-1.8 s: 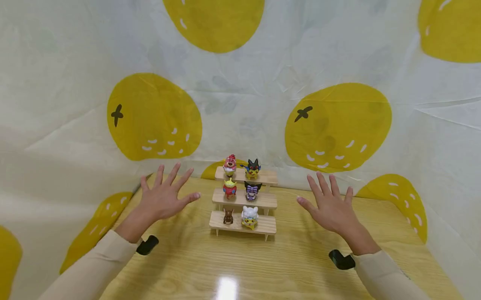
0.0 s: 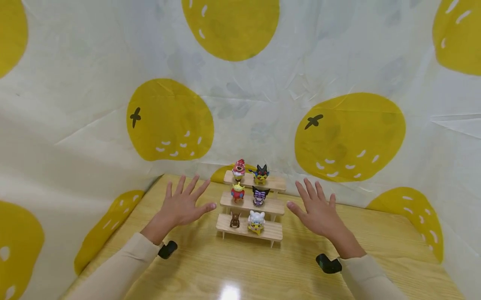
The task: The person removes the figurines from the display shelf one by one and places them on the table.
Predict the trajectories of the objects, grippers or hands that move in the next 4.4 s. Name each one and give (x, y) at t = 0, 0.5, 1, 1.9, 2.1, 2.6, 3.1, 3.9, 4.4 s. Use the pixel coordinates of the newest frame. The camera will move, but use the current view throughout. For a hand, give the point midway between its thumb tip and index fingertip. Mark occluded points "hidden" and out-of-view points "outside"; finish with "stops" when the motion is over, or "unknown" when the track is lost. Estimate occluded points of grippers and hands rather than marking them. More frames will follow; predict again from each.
left hand: (215, 193) (218, 193) (224, 195) (229, 196) stops

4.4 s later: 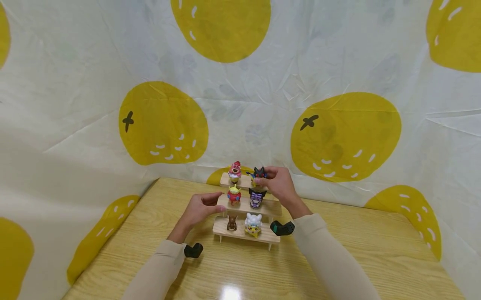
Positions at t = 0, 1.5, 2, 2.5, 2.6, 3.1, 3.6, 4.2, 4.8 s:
black and yellow figurine: (259, 176) (269, 177) (274, 176) (278, 176) (278, 176) (283, 176) (287, 177) (293, 179) (297, 180)
right hand: (260, 177) (270, 177) (276, 177) (280, 177) (281, 178) (285, 178) (290, 178) (296, 179) (299, 181)

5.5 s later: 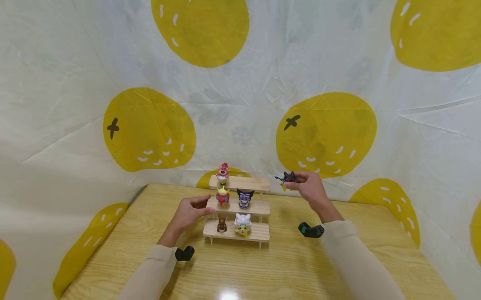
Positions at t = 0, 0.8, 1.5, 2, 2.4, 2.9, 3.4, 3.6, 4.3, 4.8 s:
black and yellow figurine: (289, 180) (296, 183) (302, 187) (305, 190) (309, 191) (312, 193) (315, 195) (316, 196) (321, 198) (323, 200)
right hand: (291, 180) (299, 184) (306, 187) (309, 190) (311, 192) (315, 194) (318, 195) (320, 196) (324, 199) (327, 201)

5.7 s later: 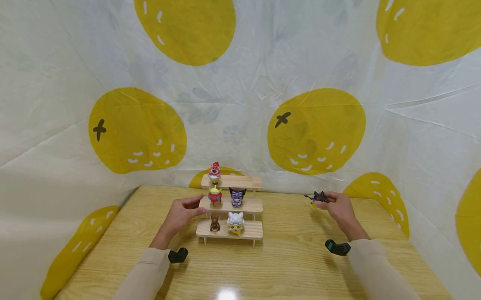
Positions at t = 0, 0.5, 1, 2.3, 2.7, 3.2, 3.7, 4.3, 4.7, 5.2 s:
black and yellow figurine: (318, 199) (315, 200) (312, 202) (306, 203) (305, 205) stops
right hand: (322, 200) (320, 201) (316, 203) (310, 205) stops

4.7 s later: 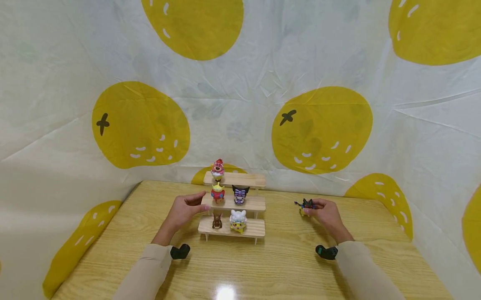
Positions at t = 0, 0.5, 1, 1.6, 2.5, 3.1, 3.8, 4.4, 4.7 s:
right hand: (311, 208) (311, 207) (313, 202) (314, 196) (298, 190) (291, 187) (282, 185) (270, 183) (269, 181)

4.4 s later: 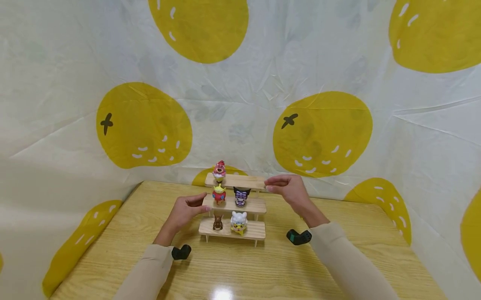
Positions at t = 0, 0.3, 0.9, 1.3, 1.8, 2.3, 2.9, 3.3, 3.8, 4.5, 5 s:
right hand: (271, 185) (270, 183) (262, 179) (255, 177) (249, 175) (241, 172) (231, 167) (225, 166) (222, 166) (226, 166) (230, 166)

